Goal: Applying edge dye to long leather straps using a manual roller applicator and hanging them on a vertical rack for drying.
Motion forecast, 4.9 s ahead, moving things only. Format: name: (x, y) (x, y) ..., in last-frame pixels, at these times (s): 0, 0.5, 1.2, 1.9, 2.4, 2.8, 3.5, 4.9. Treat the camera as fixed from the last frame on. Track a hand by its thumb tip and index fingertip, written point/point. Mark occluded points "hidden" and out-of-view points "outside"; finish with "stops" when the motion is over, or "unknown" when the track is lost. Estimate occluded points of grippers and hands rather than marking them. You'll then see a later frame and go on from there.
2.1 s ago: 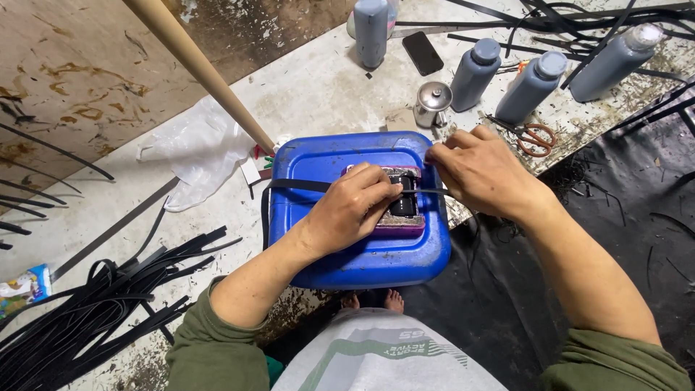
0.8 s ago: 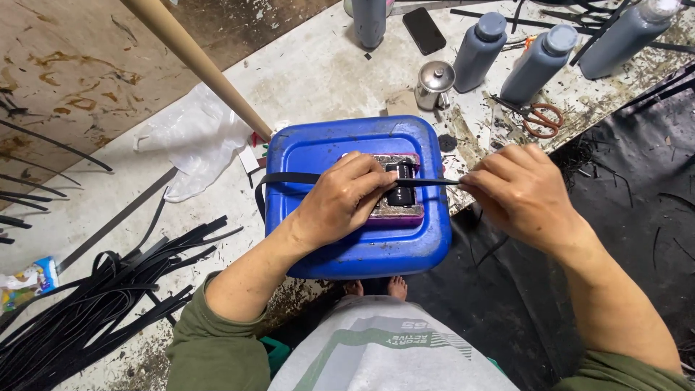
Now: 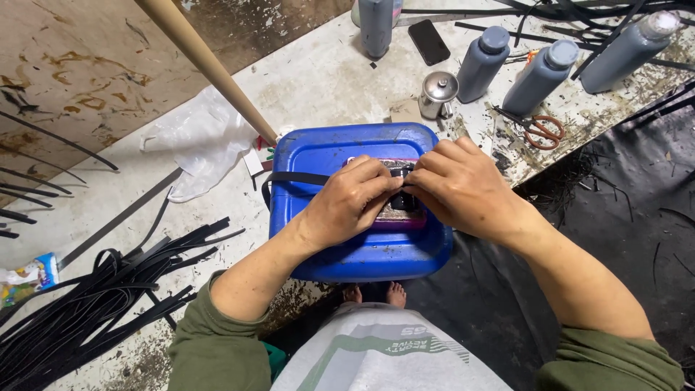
right hand: (408, 183)/(415, 181) (444, 183)/(451, 183) (450, 188)/(448, 181) (437, 184)/(440, 182) (484, 185)/(491, 181) (473, 199)/(479, 181) (423, 184)/(432, 182) (410, 185)/(419, 184)

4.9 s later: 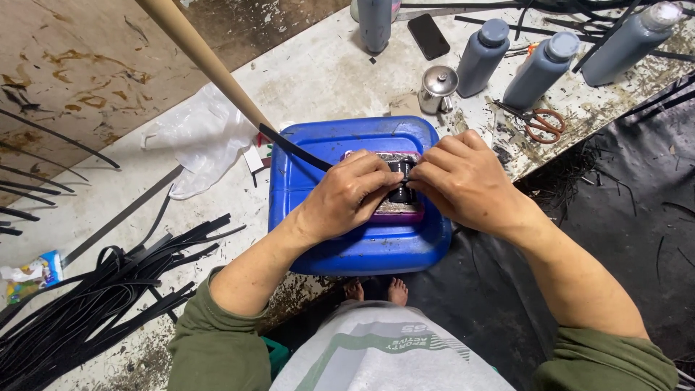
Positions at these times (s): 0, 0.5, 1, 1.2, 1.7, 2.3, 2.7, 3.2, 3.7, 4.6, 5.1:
long black leather strap: (406, 180) (423, 181) (433, 176) (421, 180) (413, 180) (444, 182) (406, 179) (420, 181) (436, 178) (433, 172) (430, 174)
left hand: (393, 183)/(399, 184) (393, 183)/(395, 177) (393, 183)/(395, 177) (392, 183)/(397, 185) (391, 183)/(397, 184) (394, 184)/(397, 178) (391, 183)/(397, 184) (393, 181)/(390, 181) (404, 176)/(392, 183) (420, 180)/(418, 177) (421, 181)/(423, 176)
right hand: (409, 177)/(418, 177) (466, 180)/(475, 177) (481, 191)/(488, 180) (432, 183)/(431, 172) (425, 178)/(429, 176) (470, 181)/(476, 183) (412, 177)/(417, 177) (434, 176)/(440, 178) (465, 165)/(460, 176) (475, 155)/(480, 168) (462, 155)/(472, 168)

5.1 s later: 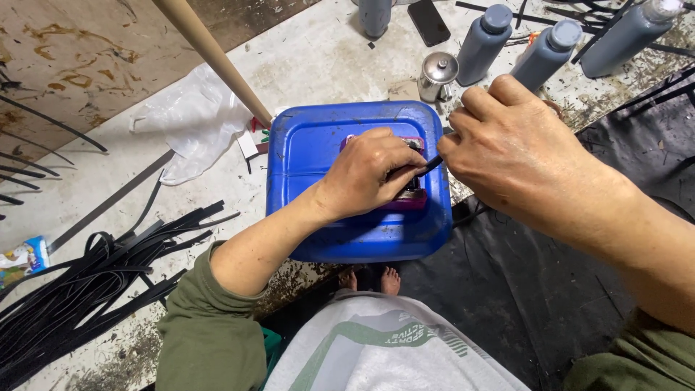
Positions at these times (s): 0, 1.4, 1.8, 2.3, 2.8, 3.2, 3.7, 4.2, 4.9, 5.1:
long black leather strap: (433, 163) (413, 359) outside outside outside outside outside outside outside outside
left hand: (423, 170)/(425, 165) (423, 321)/(417, 325) outside outside outside outside outside outside outside outside
right hand: (466, 144)/(476, 157) (356, 356)/(399, 375) outside outside outside outside outside outside outside outside

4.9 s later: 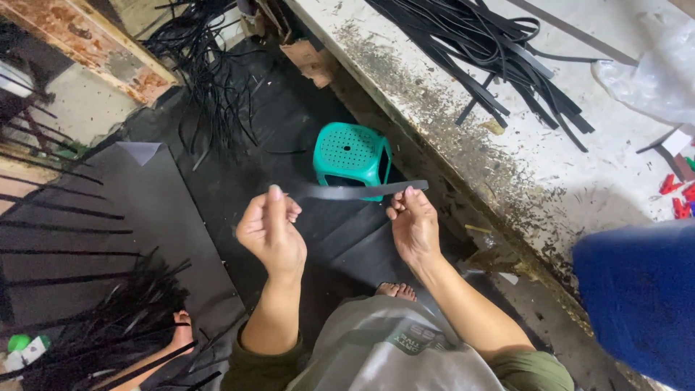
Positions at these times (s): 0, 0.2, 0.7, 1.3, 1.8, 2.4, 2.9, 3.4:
long black leather strap: (326, 192) (322, 199) (355, 195) (386, 182) (401, 175) (420, 160) (467, 151) (460, 153)
left hand: (275, 191)/(288, 197) (249, 207)/(269, 212) (349, 206)/(350, 210) (325, 200)/(329, 208) (353, 200)/(350, 197) (336, 192)/(337, 195) (324, 195)/(324, 198) (327, 196)/(327, 198)
right hand: (409, 188)/(403, 195) (400, 191)/(394, 197) (374, 195)/(368, 197) (446, 167)/(444, 174) (408, 175)/(409, 179) (473, 148)/(474, 153) (564, 126)/(564, 133) (566, 126)/(569, 139)

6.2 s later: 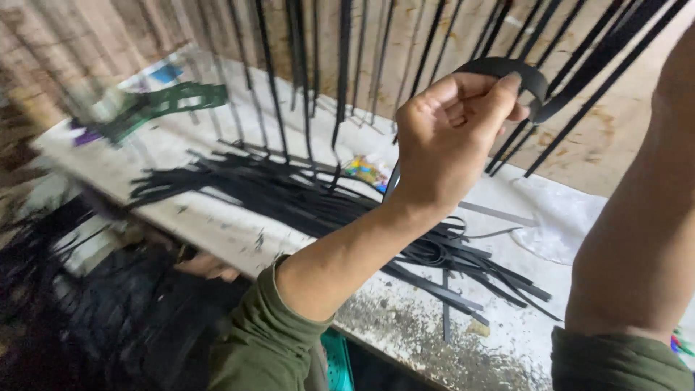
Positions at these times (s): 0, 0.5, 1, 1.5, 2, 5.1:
long black leather strap: (527, 78) outside outside hidden hidden outside
left hand: (514, 88)/(516, 93) outside outside outside unknown

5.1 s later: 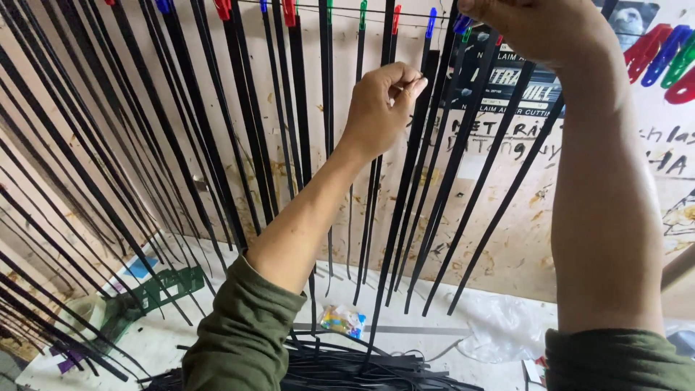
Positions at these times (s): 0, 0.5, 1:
left hand: (417, 88)/(424, 92) (420, 85)/(423, 85) (418, 77)/(421, 76)

